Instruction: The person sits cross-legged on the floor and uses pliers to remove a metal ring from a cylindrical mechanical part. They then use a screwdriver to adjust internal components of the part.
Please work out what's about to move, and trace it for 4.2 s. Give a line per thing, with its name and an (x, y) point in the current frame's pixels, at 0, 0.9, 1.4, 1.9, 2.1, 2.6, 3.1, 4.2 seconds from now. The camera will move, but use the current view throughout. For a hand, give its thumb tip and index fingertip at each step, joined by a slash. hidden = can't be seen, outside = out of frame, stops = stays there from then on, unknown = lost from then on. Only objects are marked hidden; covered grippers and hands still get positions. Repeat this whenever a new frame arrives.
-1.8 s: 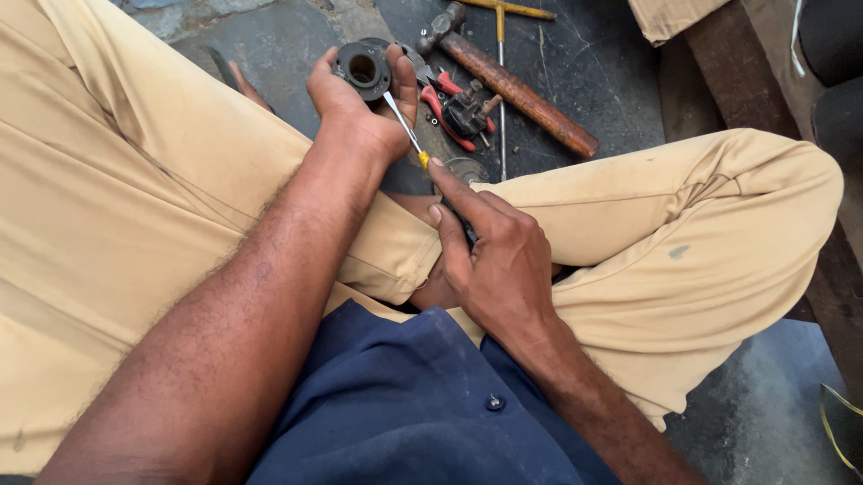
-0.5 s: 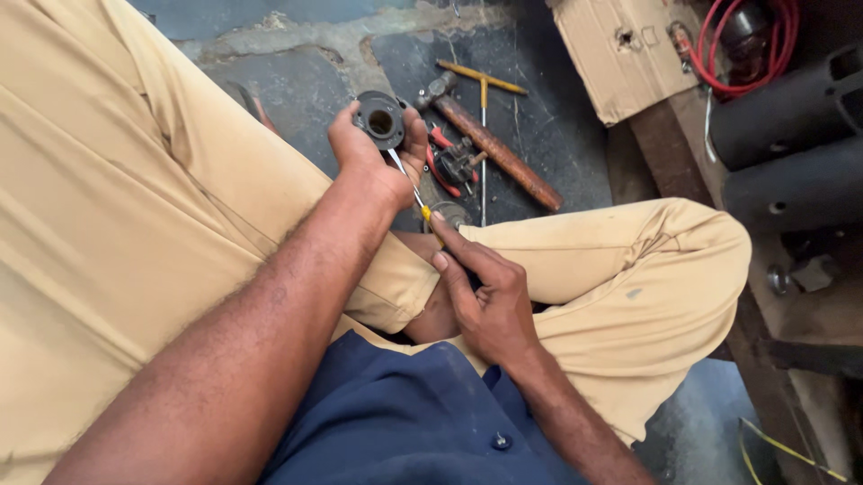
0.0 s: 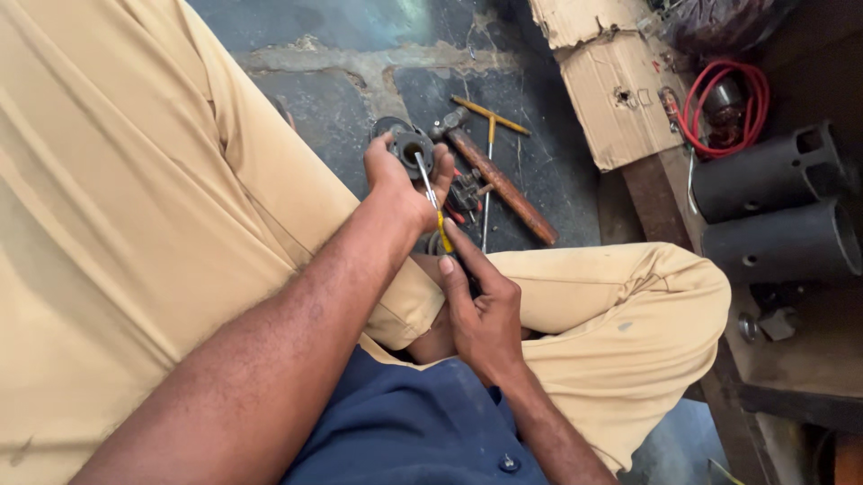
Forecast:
black cylindrical metal part: (411, 152) (412, 158) (408, 157) (406, 142) (385, 78) (379, 130) (377, 123) (412, 171)
yellow and black screwdriver: (444, 236) (485, 183) (454, 188) (494, 160) (541, 104) (547, 149) (453, 174) (458, 160)
left hand: (383, 132)/(425, 140) (390, 122)/(409, 134) (385, 119)/(401, 133) (372, 88)/(399, 107) (345, 45)/(391, 63) (345, 99)/(393, 114) (345, 97)/(397, 111) (418, 125)/(424, 140)
right hand: (443, 260)/(448, 222) (482, 218)/(502, 177) (452, 222)/(471, 183) (489, 192)/(514, 147) (533, 141)/(565, 100) (507, 190)/(525, 162) (450, 207)/(467, 175) (448, 170)/(450, 169)

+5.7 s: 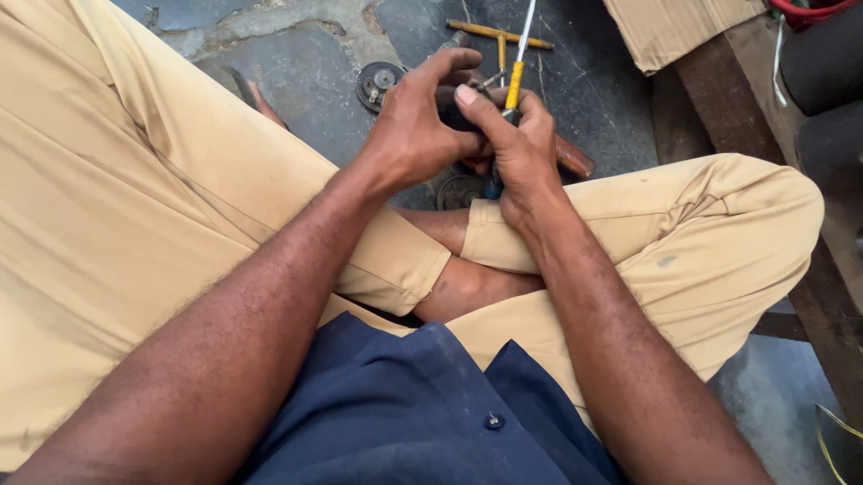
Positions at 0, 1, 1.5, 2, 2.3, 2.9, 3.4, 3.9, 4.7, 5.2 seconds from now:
black cylindrical metal part: (458, 110) (466, 161) (381, 99) (356, 103) (362, 110) (380, 117) (375, 112) (375, 103) (353, 99) (364, 96)
yellow and black screwdriver: (514, 89) (509, 115) (467, 114) (455, 130) (445, 128) (435, 133) (434, 125) (440, 101) (488, 92) (487, 84)
left hand: (484, 146)/(471, 58) (499, 180)/(493, 174) (371, 25)/(395, 76) (305, 52)/(377, 84) (311, 55)/(367, 89) (366, 60)/(380, 79) (345, 58)/(375, 81) (345, 52)/(370, 71) (326, 53)/(364, 77) (342, 54)/(380, 74)
right hand: (472, 96)/(483, 100) (486, 107)/(469, 116) (472, 149)/(477, 101) (462, 164)/(466, 120) (463, 165)/(465, 118) (454, 168)/(450, 113) (455, 163)/(454, 111) (457, 138)/(467, 92) (555, 61)/(576, 52) (550, 67)/(568, 67)

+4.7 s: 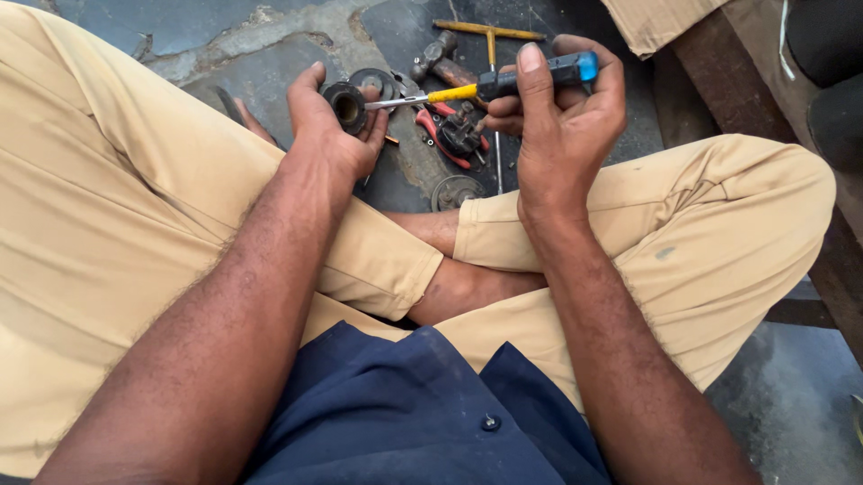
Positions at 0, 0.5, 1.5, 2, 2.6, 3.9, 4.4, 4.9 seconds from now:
black cylindrical metal part: (345, 108) (356, 104) (378, 121) (379, 127) (393, 75) (355, 107) (356, 100) (361, 95)
yellow and black screwdriver: (469, 92) (468, 83) (493, 89) (494, 95) (533, 31) (430, 164) (407, 177) (402, 176)
left hand: (315, 65)/(355, 85) (330, 65)/(371, 82) (394, 88)/(388, 105) (401, 100)/(393, 108) (357, 29)/(399, 62) (327, 77)/(358, 84) (326, 82)/(357, 78) (333, 58)/(360, 77)
right hand: (532, 55)/(556, 44) (528, 61)/(549, 59) (540, 59)/(576, 44) (542, 68)/(572, 53) (573, 57)/(556, 54) (435, 199)/(432, 148) (427, 231)/(410, 180) (421, 214)/(418, 169)

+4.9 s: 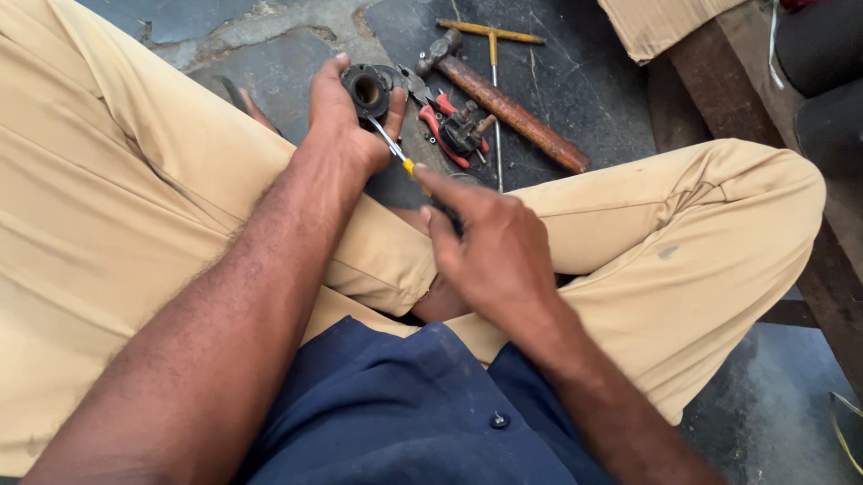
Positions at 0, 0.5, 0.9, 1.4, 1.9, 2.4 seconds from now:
black cylindrical metal part: (365, 90) (346, 80) (340, 73) stops
yellow and black screwdriver: (413, 171) (543, 76) hidden hidden hidden hidden
wooden-handled ball-peen hammer: (506, 109) (506, 109) (493, 98) (509, 75) (457, 36) (467, 35)
left hand: (339, 51)/(366, 72) (299, 60)/(350, 75) (287, 39)/(352, 73) (284, 31)/(363, 73) (295, 16)/(352, 55) (288, 20)/(354, 52)
right hand: (430, 210)/(428, 165) (540, 95)/(557, 66) (493, 98)/(504, 72) (494, 83)/(514, 67) (477, 27)/(490, 63) (488, 25)/(489, 69)

